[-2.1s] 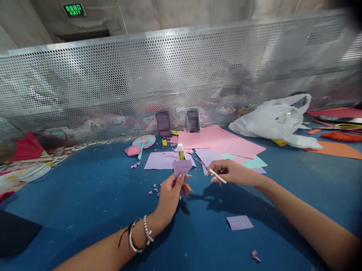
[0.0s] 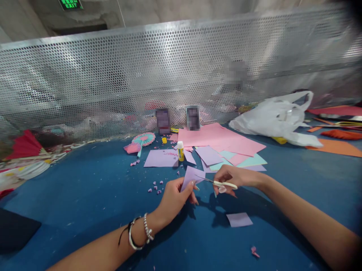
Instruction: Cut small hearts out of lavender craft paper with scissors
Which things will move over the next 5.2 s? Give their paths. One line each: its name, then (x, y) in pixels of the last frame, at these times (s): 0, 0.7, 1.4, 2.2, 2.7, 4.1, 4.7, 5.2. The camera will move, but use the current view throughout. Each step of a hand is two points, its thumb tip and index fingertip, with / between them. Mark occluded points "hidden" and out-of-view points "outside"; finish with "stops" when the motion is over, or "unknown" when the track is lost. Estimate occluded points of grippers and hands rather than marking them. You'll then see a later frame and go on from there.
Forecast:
white-handled scissors: (218, 183) (218, 183) (218, 183) (216, 185) (216, 187) (210, 162) stops
small lavender paper piece: (193, 178) (193, 177) (194, 177) (197, 179) (199, 181) (191, 178) (193, 179) (195, 181)
left hand: (194, 181)/(198, 190) (195, 180)/(197, 190) (196, 181)/(198, 189) (200, 183)/(202, 192) (201, 186)/(203, 196) (185, 172)/(198, 193) (189, 174)/(199, 187) (192, 175)/(200, 197)
right hand: (220, 190)/(218, 195) (222, 190)/(224, 194) (222, 190)/(224, 195) (218, 193)/(221, 197) (216, 196)/(220, 199) (205, 178)/(201, 180) stops

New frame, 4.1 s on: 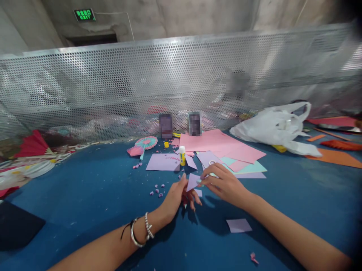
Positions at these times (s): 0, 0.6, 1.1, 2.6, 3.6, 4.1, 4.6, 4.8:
left hand: (187, 175)/(199, 197) (191, 178)/(200, 191) (193, 179)/(201, 200) (193, 185)/(193, 190) (194, 180)/(200, 184) (199, 186)/(200, 186) (194, 181)/(201, 187) (193, 180)/(201, 187)
right hand: (206, 182)/(202, 185) (208, 181)/(203, 184) (207, 181)/(204, 184) (203, 188)/(195, 187) (200, 183)/(200, 184) (200, 182)/(199, 179) (199, 179)/(203, 186) (199, 179)/(204, 185)

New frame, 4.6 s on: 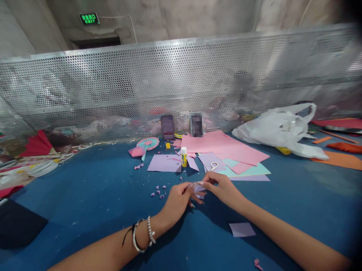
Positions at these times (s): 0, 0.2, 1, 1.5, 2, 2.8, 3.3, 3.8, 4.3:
small lavender paper piece: (198, 187) (198, 187) (200, 197) (200, 193) (202, 196) (199, 193) (201, 193) (200, 196) (202, 198)
left hand: (196, 183)/(203, 189) (195, 182)/(203, 189) (200, 194)/(205, 205) (200, 191)/(204, 206) (202, 193)/(203, 210) (198, 190)/(199, 209) (200, 194)/(196, 212) (201, 194)/(206, 211) (201, 195)/(199, 212)
right hand: (201, 181)/(205, 188) (201, 180)/(205, 187) (200, 185)/(203, 190) (200, 185)/(208, 198) (202, 186)/(213, 199) (200, 199)/(207, 216) (200, 206)/(208, 225) (200, 193)/(209, 212) (202, 188)/(212, 204)

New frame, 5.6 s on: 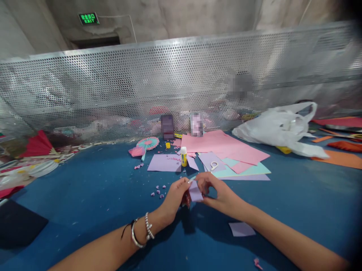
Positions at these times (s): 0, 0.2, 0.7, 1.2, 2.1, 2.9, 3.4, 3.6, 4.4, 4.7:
small lavender paper piece: (195, 189) (195, 188) (196, 185) (197, 186) (196, 186) (198, 187) (199, 191) (198, 191) (201, 196) (201, 199)
left hand: (192, 180)/(190, 191) (194, 180)/(191, 191) (196, 182)/(195, 192) (199, 186)/(199, 188) (200, 189)/(197, 188) (197, 186)/(199, 189) (198, 193)/(196, 204) (197, 191)/(195, 203) (197, 194)/(196, 207) (197, 196)/(197, 210)
right hand: (201, 198)/(196, 185) (205, 193)/(196, 194) (201, 189)/(198, 190) (197, 189)/(198, 184) (198, 188)/(201, 190) (199, 185)/(205, 184) (199, 188)/(203, 182) (199, 190)/(202, 188) (200, 193)/(209, 213) (201, 195)/(210, 215)

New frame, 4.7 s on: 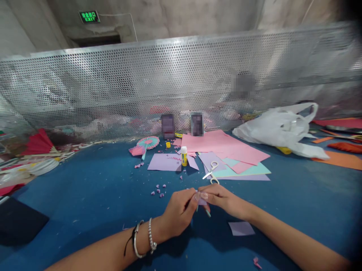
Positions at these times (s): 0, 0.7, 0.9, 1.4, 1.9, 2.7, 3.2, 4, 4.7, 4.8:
small lavender paper piece: (201, 198) (202, 197) (199, 193) stops
left hand: (197, 196)/(197, 209) (198, 196)/(194, 208) (196, 193)/(192, 205) (195, 192)/(191, 204) (197, 191)/(192, 204) (195, 188)/(195, 204) (200, 193)/(200, 203) (197, 189)/(197, 202) (201, 190)/(195, 200) (199, 187)/(197, 201)
right hand: (201, 194)/(210, 214) (202, 190)/(209, 204) (200, 189)/(207, 208) (200, 191)/(210, 211) (199, 193)/(203, 207) (200, 196)/(201, 206) (203, 194)/(202, 204) (200, 195)/(200, 205) (201, 196)/(201, 208) (200, 195)/(201, 208)

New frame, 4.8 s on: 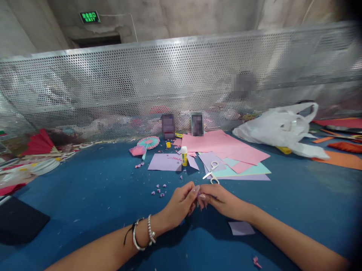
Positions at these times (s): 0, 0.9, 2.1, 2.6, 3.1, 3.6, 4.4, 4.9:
white-handled scissors: (212, 173) (211, 174) (214, 169) (205, 191) (202, 191) (202, 191) (200, 190) (200, 189)
small lavender paper piece: (198, 191) (191, 176) (184, 173) (183, 172) (193, 177) (193, 178) (191, 177) (191, 175)
left hand: (199, 187)/(197, 200) (189, 180)/(189, 192) (183, 177)/(183, 190) (182, 176)/(182, 188) (190, 181)/(190, 193) (191, 181)/(191, 194) (190, 180)/(190, 193) (189, 179)/(190, 191)
right hand: (200, 195)/(202, 208) (215, 176)/(212, 170) (217, 174)/(218, 170) (203, 198)/(207, 201) (198, 194)/(201, 204) stops

